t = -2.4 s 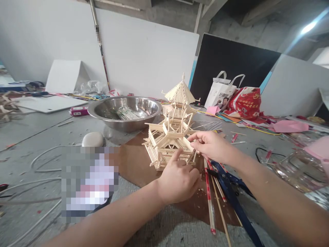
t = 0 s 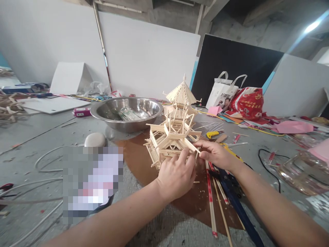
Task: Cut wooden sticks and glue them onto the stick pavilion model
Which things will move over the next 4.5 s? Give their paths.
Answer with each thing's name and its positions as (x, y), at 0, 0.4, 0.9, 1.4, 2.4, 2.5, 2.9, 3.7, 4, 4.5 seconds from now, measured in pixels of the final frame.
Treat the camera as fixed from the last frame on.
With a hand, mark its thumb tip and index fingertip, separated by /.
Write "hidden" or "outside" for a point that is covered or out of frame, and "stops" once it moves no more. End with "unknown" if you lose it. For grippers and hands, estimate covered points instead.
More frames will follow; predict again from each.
left hand: (193, 167)/(192, 159) (193, 167)/(192, 160) (193, 167)/(192, 161) (193, 167)/(191, 162) (200, 178)/(194, 177) (202, 188)/(195, 187) (195, 181)/(197, 176) (190, 178)/(191, 175) (173, 176)/(176, 174) (185, 182)/(184, 183)
right hand: (199, 155)/(188, 147) (199, 154)/(188, 148) (199, 154)/(189, 148) (199, 154)/(189, 148) (206, 141)/(203, 137) (203, 143)/(200, 134) (199, 146)/(195, 136) (206, 149)/(196, 139) (204, 153)/(202, 156) (201, 163)/(200, 163)

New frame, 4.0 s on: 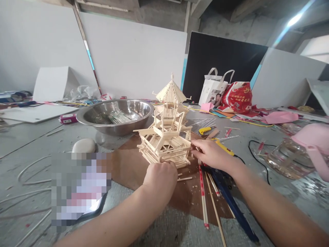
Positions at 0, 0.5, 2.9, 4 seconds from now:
yellow hot glue gun: (222, 145) (222, 145) (218, 128) hidden
short wooden stick: (185, 179) (185, 179) (185, 179) (192, 188)
left hand: (165, 176)/(168, 174) (176, 181)/(176, 182) (173, 185)/(175, 186) (182, 188)/(182, 190)
right hand: (194, 151)/(192, 153) (190, 161)/(190, 161) (217, 142)/(212, 140) unknown

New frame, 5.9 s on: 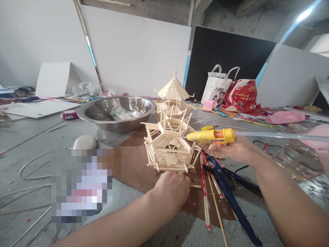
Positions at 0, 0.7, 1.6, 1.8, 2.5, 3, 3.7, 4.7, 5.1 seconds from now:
yellow hot glue gun: (213, 136) hidden (223, 138) (224, 139) (227, 140) (227, 142) (218, 137) (217, 140) (217, 140)
short wooden stick: (194, 186) (194, 186) (194, 186) (194, 186) (194, 186) (194, 186) (207, 172) (213, 170) (205, 164)
left hand: (183, 186)/(183, 188) (182, 186)/(183, 188) (183, 187)/(183, 188) (183, 187)/(183, 187) (183, 186)/(183, 188) (183, 186)/(183, 188) (214, 184)/(206, 190) (212, 178)/(206, 185) (206, 177)/(205, 187)

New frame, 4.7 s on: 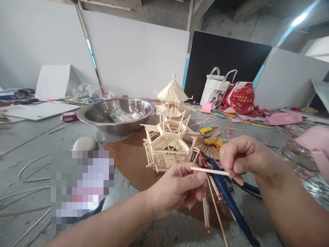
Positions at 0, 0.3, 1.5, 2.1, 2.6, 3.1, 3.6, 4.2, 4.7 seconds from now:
short wooden stick: (210, 171) (202, 165) (192, 143) (187, 144) stops
left hand: (209, 178)/(204, 186) (204, 178)/(203, 188) (197, 175)/(196, 178) (193, 173)/(189, 172) (191, 173)/(188, 172) (190, 172)/(188, 169) stops
right hand: (233, 170)/(227, 169) (210, 199)/(202, 196) (201, 151)/(196, 152) (195, 153)/(192, 152) (194, 153)/(190, 152) stops

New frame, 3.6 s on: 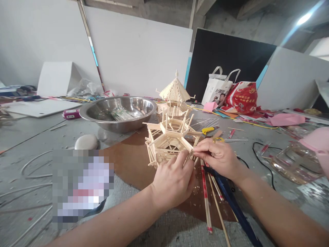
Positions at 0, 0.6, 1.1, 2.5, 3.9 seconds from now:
left hand: (192, 171)/(190, 168) (192, 171)/(190, 168) (192, 170)/(190, 166) (192, 171)/(190, 168) (189, 185)/(180, 178)
right hand: (196, 154)/(193, 152) (196, 155)/(193, 153) (196, 155)/(193, 153) (196, 155)/(192, 153) (200, 147)/(194, 136)

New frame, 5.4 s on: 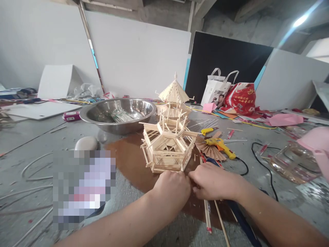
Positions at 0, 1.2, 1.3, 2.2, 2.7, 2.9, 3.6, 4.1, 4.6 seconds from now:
yellow hot glue gun: (219, 145) (218, 144) (218, 144) (219, 135) (229, 124) (221, 135) (204, 145) stops
short wooden stick: hidden (200, 185) (199, 182) (201, 186) (202, 190) (201, 191) stops
left hand: (182, 191)/(183, 191) (187, 195)/(190, 191) (189, 193)/(190, 189) (197, 191)/(193, 192) (198, 195)/(197, 193) (197, 197)/(194, 196) (196, 198)/(193, 197) stops
right hand: (197, 188)/(197, 188) (220, 148)/(222, 151) (221, 150)/(222, 152) (219, 137)/(224, 141) (219, 137)/(219, 135) (213, 147)/(208, 144) (201, 156)/(211, 156) (199, 157)/(207, 155) (199, 154)/(208, 154)

